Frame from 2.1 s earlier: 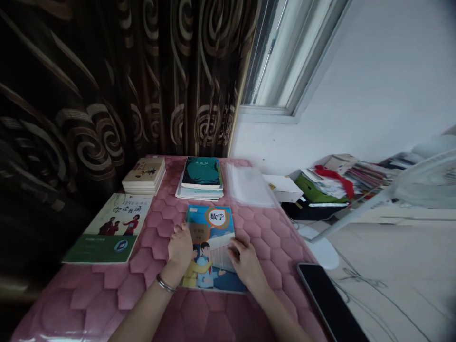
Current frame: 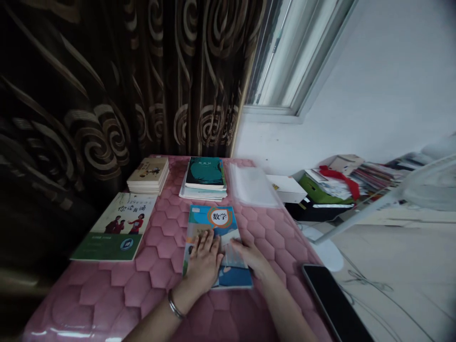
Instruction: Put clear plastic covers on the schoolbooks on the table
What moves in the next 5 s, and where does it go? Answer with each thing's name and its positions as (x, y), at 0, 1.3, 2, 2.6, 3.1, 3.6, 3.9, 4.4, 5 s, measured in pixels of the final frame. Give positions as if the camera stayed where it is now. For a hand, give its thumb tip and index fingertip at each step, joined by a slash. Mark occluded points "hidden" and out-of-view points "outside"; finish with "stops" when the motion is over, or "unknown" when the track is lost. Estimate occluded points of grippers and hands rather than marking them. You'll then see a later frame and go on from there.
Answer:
blue math textbook: (217, 245) (209, 247) (211, 249) stops
clear plastic book cover: (217, 245) (209, 246) (211, 249) (209, 251) (210, 251) (207, 230) (207, 205) (206, 190) (206, 192)
right hand: (231, 239)/(226, 240) (219, 274)/(212, 266) (221, 282)/(216, 268) (225, 268)/(223, 276) (241, 263)/(238, 262) (243, 234)/(239, 236) (238, 197)/(237, 199) (229, 178)/(232, 183) (230, 181)/(232, 181)

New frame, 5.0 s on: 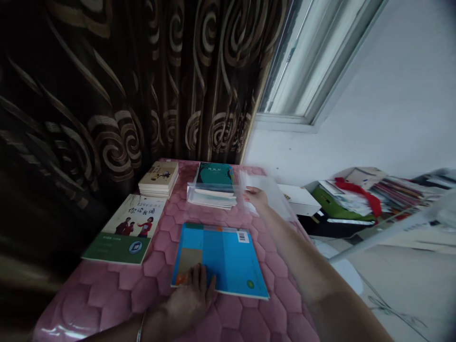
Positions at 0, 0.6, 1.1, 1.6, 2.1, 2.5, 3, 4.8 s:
blue math textbook: (219, 259) (216, 256) (215, 268) (217, 276) (218, 277) (217, 281) (217, 281) (219, 273)
clear plastic book cover: (216, 198) (216, 203) (216, 211) (215, 215) (215, 217) (215, 217) (215, 217) (216, 212)
left hand: (204, 294)/(214, 278) (194, 285)/(208, 273) (190, 303)/(206, 290) (192, 318)/(205, 298) (190, 300)/(203, 300) (182, 262)/(183, 266) (187, 249)/(185, 251) (185, 212)/(183, 213)
right hand: (242, 188)/(243, 188) (243, 299)/(233, 280) (257, 312)/(239, 298) (252, 323)/(238, 306) (253, 304)/(244, 300) (255, 277)/(250, 284) (251, 251)/(247, 257) (191, 254)/(188, 236)

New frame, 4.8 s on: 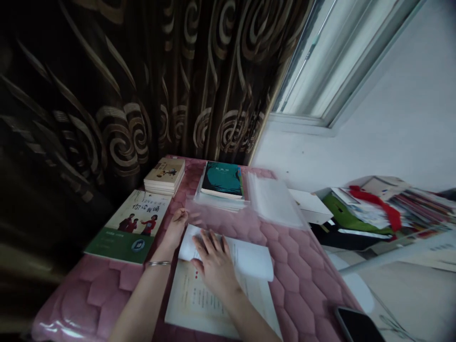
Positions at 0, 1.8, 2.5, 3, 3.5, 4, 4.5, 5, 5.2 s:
blue math textbook: (224, 280) (223, 267) stops
left hand: (190, 213)/(187, 214) (197, 219)/(193, 209) (199, 221)/(194, 211) (199, 221)/(194, 210) (198, 221)/(193, 209) (197, 221)/(193, 209) (196, 222)/(193, 210) (200, 221)/(194, 210) (200, 221)/(194, 210)
right hand: (195, 258)/(192, 238) (265, 229)/(263, 233) (258, 231)/(261, 233) (261, 230)/(261, 236) (262, 230)/(263, 232) (261, 231)/(260, 229) (261, 232)/(258, 232) stops

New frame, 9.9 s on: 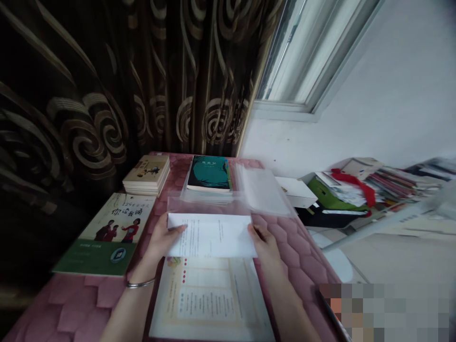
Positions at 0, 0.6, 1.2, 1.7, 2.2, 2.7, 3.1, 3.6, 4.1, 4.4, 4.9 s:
blue math textbook: (212, 269) (211, 267) (211, 265) (211, 263) (211, 263) (211, 262) stops

